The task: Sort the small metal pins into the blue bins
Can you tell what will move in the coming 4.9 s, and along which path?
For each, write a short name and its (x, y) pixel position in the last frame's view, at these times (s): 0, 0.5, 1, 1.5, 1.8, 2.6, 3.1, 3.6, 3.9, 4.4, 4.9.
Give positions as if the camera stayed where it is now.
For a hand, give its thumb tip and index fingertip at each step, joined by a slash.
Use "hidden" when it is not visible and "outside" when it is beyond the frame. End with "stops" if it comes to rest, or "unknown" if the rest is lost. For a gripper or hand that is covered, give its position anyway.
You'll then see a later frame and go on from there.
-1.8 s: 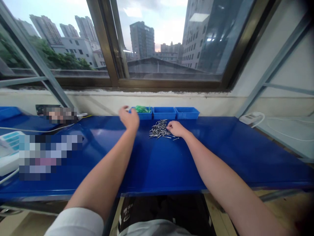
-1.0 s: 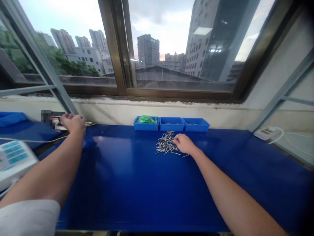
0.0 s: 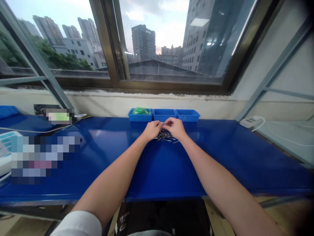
small metal pin: (163, 124) (163, 124) (169, 118) hidden hidden hidden hidden hidden hidden hidden hidden
left hand: (163, 122)/(162, 129) (161, 123)/(161, 124) (159, 125)/(159, 122) (163, 128)/(159, 127) (165, 130)/(160, 127) (166, 134)/(163, 128) (166, 134)/(163, 127) (163, 127)/(164, 129) (162, 125)/(163, 127) stops
right hand: (162, 126)/(165, 125) (164, 126)/(165, 125) (173, 123)/(170, 119) (172, 125)/(173, 114) (171, 124)/(172, 115) (165, 129)/(164, 129) (167, 129)/(165, 127) (164, 127)/(165, 125) (164, 124)/(166, 127) (164, 126)/(166, 125) (166, 124)/(165, 125)

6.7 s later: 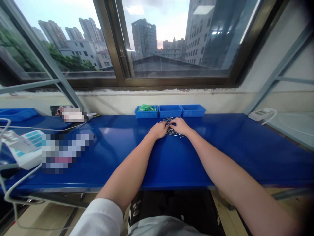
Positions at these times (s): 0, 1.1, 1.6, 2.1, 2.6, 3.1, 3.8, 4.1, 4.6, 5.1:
left hand: (168, 125)/(168, 124) (167, 120)/(168, 124) (167, 121)/(168, 123) (167, 121)/(167, 118) (163, 121)/(164, 118) (163, 122)/(163, 118) (169, 126)/(167, 123) (169, 126)/(167, 124) (169, 126)/(168, 124) (169, 122)/(170, 125)
right hand: (170, 125)/(169, 125) (170, 120)/(171, 124) (171, 121)/(172, 123) (174, 118)/(174, 119) (183, 115)/(183, 111) (181, 119)/(182, 110) (171, 125)/(171, 123) (172, 125)/(171, 124) (172, 125)/(171, 122) (171, 121)/(173, 116)

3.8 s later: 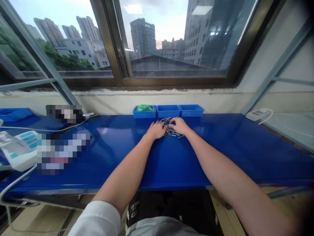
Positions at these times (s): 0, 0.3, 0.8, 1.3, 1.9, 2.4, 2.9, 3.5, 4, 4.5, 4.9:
small metal pin: hidden hidden (169, 121) (168, 118) (167, 119) (173, 114) hidden hidden hidden hidden hidden
left hand: (167, 126)/(166, 123) (167, 126)/(166, 124) (168, 126)/(166, 124) (168, 122)/(168, 125) (166, 121)/(166, 122) (163, 121)/(163, 117) (164, 123)/(162, 120) (165, 124)/(163, 121) (168, 124)/(164, 121) (174, 139)/(169, 121) (176, 135)/(168, 121)
right hand: (169, 125)/(169, 124) (170, 125)/(169, 124) (171, 125)/(169, 122) (169, 122)/(171, 117) (168, 121)/(170, 121) (176, 117)/(175, 114) (183, 115)/(187, 108) (173, 119)/(177, 108) (173, 118)/(174, 112) (168, 124)/(168, 125) (168, 125)/(170, 125)

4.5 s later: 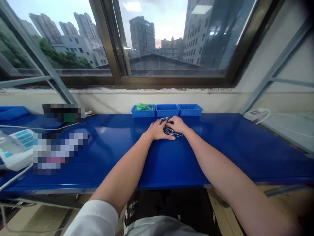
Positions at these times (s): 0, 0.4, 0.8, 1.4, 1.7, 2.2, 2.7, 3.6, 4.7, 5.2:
left hand: (173, 138)/(168, 120) (174, 134)/(167, 121) (174, 133)/(168, 121) (174, 131)/(168, 120) (168, 122)/(168, 122) (166, 120)/(167, 120) (165, 120)/(167, 120) (164, 122)/(163, 120) (173, 137)/(168, 121) (173, 133)/(167, 122)
right hand: (167, 124)/(167, 124) (167, 124)/(169, 124) (168, 124)/(167, 124) (168, 119)/(168, 119) (165, 120)/(168, 120) (166, 116)/(168, 123) (169, 119)/(167, 118) unknown

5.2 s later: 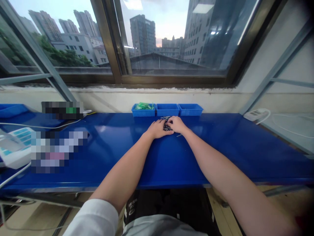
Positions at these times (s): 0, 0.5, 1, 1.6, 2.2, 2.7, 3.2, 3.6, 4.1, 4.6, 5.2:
left hand: (173, 133)/(167, 122) (173, 132)/(167, 121) (167, 121)/(166, 125) (165, 120)/(165, 123) (166, 120)/(165, 120) (168, 124)/(165, 119) (171, 126)/(166, 120) (173, 136)/(168, 120) (173, 131)/(167, 120) stops
right hand: (167, 123)/(167, 125) (166, 117)/(166, 119) (168, 116)/(170, 117) (168, 118)/(169, 118) (171, 117)/(169, 117) (183, 113)/(186, 106) (178, 114)/(185, 105) (171, 121)/(174, 120) (174, 122)/(176, 120) (174, 126)/(172, 122) (175, 126)/(170, 121)

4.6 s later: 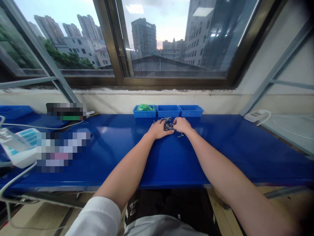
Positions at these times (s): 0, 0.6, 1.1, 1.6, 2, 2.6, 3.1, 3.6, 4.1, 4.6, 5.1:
small metal pin: hidden hidden hidden (172, 121) (169, 118) (169, 119) (168, 118) (170, 113) hidden hidden hidden
left hand: (174, 132)/(167, 121) (174, 132)/(166, 120) (173, 131)/(166, 119) (174, 131)/(166, 120) (171, 123)/(170, 123) (165, 120)/(166, 122) (165, 120)/(166, 121) (164, 120)/(162, 116) (164, 122)/(162, 118) (167, 124)/(163, 119) (167, 126)/(163, 121)
right hand: (175, 127)/(173, 123) (176, 127)/(171, 122) (173, 126)/(174, 128) (172, 121)/(172, 122) (169, 118)/(172, 119) (171, 120)/(172, 119) (173, 120)/(170, 118) (174, 119)/(173, 112) (181, 118)/(186, 107) (181, 122)/(185, 118) (179, 124)/(178, 122)

